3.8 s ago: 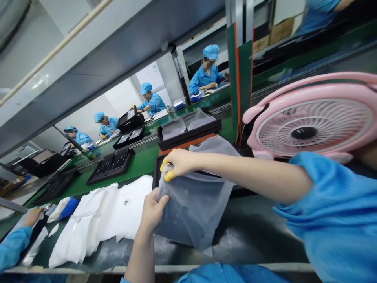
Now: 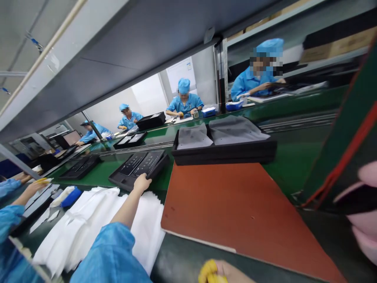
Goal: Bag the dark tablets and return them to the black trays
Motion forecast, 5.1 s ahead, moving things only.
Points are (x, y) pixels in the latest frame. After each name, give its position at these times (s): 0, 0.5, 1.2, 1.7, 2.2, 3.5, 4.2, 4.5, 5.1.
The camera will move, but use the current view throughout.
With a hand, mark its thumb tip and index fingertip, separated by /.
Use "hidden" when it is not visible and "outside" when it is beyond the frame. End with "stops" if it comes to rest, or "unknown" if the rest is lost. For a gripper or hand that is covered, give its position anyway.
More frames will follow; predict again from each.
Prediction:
black tray: (140, 169) (173, 219) (216, 238) stops
dark tablet: (148, 164) (188, 209) (243, 208) (243, 208) (243, 208) (247, 201) outside outside outside
dark tablet: (131, 164) (156, 191) (182, 197) stops
translucent plastic bag: hidden hidden (120, 237) (120, 237) (123, 241) outside outside outside (155, 273)
left hand: (150, 180)/(148, 178) (183, 258)/(187, 258) (139, 228)/(142, 225) (141, 225)/(141, 223) (127, 222)/(129, 227) outside outside (147, 271)/outside outside

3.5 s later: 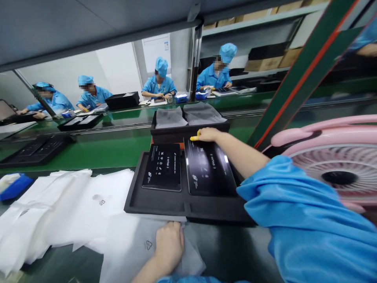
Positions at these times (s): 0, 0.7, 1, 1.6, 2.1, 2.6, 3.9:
dark tablet: (209, 167) (254, 250) (213, 267) (188, 239) (207, 276) (195, 252) (229, 183)
translucent plastic bag: (150, 248) (138, 280) outside (155, 239) (210, 282) (210, 272) (231, 184)
left hand: (176, 229)/(178, 231) (168, 239)/(163, 253) (138, 228)/(138, 238) (210, 265)/outside (172, 245)/(164, 231) (159, 232)/(154, 224) (196, 178)/(193, 170)
right hand: (192, 141)/(198, 139) (311, 263)/(295, 237) (242, 266)/(240, 254) (206, 228)/(204, 230) (212, 238)/(216, 231) (257, 200)/(249, 191) (188, 252)/(189, 255)

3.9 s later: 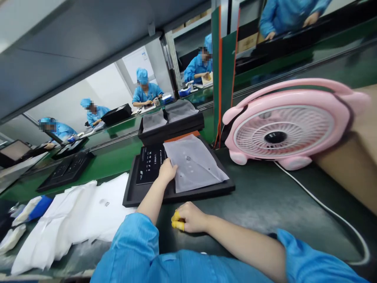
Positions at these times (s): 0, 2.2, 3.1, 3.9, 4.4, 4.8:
dark tablet: (151, 164) (187, 161) (162, 217) (154, 210) (148, 205) (151, 201)
translucent plastic bag: (107, 208) (130, 231) (124, 235) (128, 209) (149, 206) (152, 197)
left hand: (176, 167)/(174, 161) (154, 218)/(155, 221) (118, 206)/(118, 214) (171, 204)/(166, 215) (132, 197)/(132, 194) (130, 201)/(130, 199)
right hand: (171, 224)/(175, 228) (203, 162)/(208, 156) (184, 223)/(189, 222) unknown

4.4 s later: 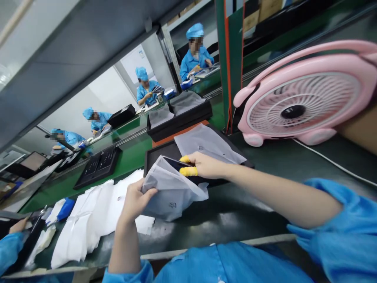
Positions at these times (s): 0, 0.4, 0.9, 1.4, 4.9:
dark tablet: (174, 189) (174, 187) (173, 180) (164, 166) hidden
translucent plastic bag: (172, 193) (173, 184) (171, 177) (164, 166) hidden
left hand: (155, 185)/(154, 183) (153, 190)/(151, 189) (152, 170)/(150, 171) (150, 162)/(148, 161) unknown
right hand: (181, 178)/(182, 176) (186, 149)/(177, 138) (176, 148)/(178, 146) (201, 207)/(199, 208) unknown

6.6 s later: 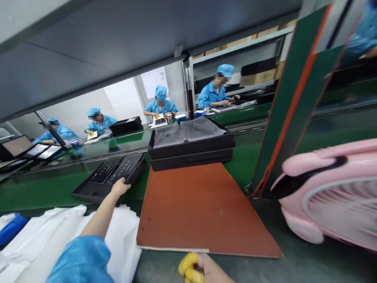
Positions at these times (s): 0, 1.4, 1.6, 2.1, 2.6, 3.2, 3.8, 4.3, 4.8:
black tray: (110, 178) (180, 241) (184, 233) (196, 236) (198, 230) (197, 237) stops
dark tablet: (125, 169) (212, 198) stops
dark tablet: (104, 171) (158, 194) stops
translucent plastic bag: hidden (103, 260) (103, 260) (103, 260) (103, 260) (109, 248) (143, 262) (134, 278) outside
left hand: (130, 185)/(127, 183) (94, 257)/(103, 238) (105, 241)/(109, 231) (108, 241)/(112, 230) (99, 228)/(94, 220) (113, 234)/(115, 235) outside unknown
right hand: (182, 275)/(179, 274) (218, 273)/(217, 241) outside/(197, 269) outside/(209, 273) outside/(206, 275) outside/(209, 277) unknown

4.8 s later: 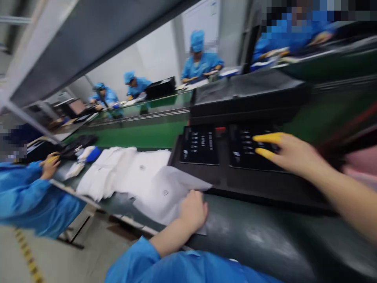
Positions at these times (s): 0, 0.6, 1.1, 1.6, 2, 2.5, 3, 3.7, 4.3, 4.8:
dark tablet: (256, 147) (254, 150) (277, 137) (285, 197) (231, 211) (224, 199) (223, 196) (222, 190) (248, 210) (255, 172)
translucent plastic bag: (170, 197) (179, 207) (178, 204) (171, 207) (167, 204) (175, 186) (198, 201) (225, 192) (255, 213) (255, 172)
left hand: (204, 204)/(201, 199) (216, 208)/(218, 209) (224, 218)/(214, 207) (196, 195)/(196, 204) (174, 182)/(175, 187) (229, 224)/(225, 235) (270, 229)/(270, 238) (200, 179)/(195, 174) (222, 192)/(218, 186) (219, 158)/(215, 156)
right hand: (254, 143)/(252, 138) (240, 123)/(246, 123) (257, 102)/(278, 106) outside (277, 235)/(273, 231) (266, 213)/(262, 208) unknown

